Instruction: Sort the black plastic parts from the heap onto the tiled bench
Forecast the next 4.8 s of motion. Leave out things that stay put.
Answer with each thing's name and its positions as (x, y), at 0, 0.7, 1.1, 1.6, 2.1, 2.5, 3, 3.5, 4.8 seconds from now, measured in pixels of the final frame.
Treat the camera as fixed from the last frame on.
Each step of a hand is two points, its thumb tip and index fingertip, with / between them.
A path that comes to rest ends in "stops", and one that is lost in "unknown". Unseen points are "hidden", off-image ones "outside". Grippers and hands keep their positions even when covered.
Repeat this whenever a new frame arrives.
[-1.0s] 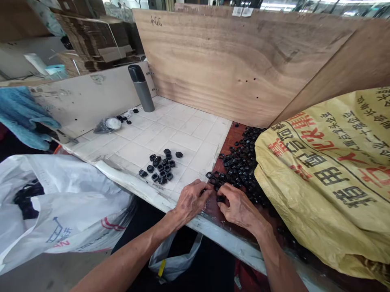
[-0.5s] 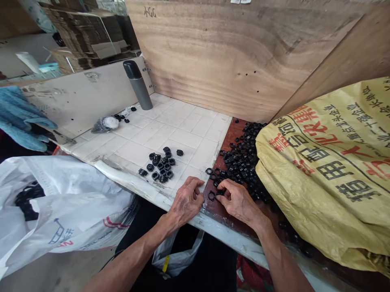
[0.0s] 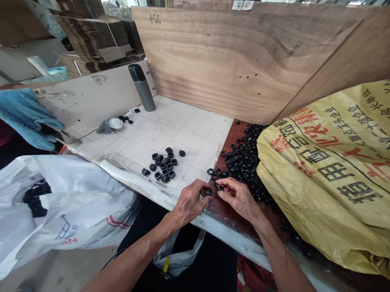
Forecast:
small black plastic part: (220, 188) (212, 188) (211, 189) (210, 189) (211, 190) (211, 190) (210, 192) (208, 188) hidden
left hand: (210, 197)/(211, 190) (211, 195)/(211, 182) (209, 194)/(210, 187) (210, 195)/(209, 187) (210, 195)/(210, 188) (210, 195)/(209, 188) (210, 195)/(210, 188) (206, 191)/(205, 184) (202, 199)/(212, 193)
right hand: (220, 192)/(218, 187) (214, 191)/(211, 186) (212, 191)/(211, 188) (212, 192)/(209, 189) (210, 188)/(219, 202) (211, 193)/(213, 191) (213, 188)/(212, 180) (210, 192)/(215, 199) (206, 191)/(210, 201)

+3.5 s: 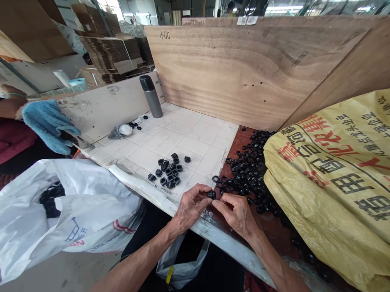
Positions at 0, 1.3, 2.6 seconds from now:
small black plastic part: (213, 195) hidden (232, 194)
left hand: (211, 199)/(210, 191) (207, 207)/(218, 201) (218, 200)/(223, 192)
right hand: (215, 201)/(221, 208) (212, 199)/(215, 209) (232, 199)/(231, 191)

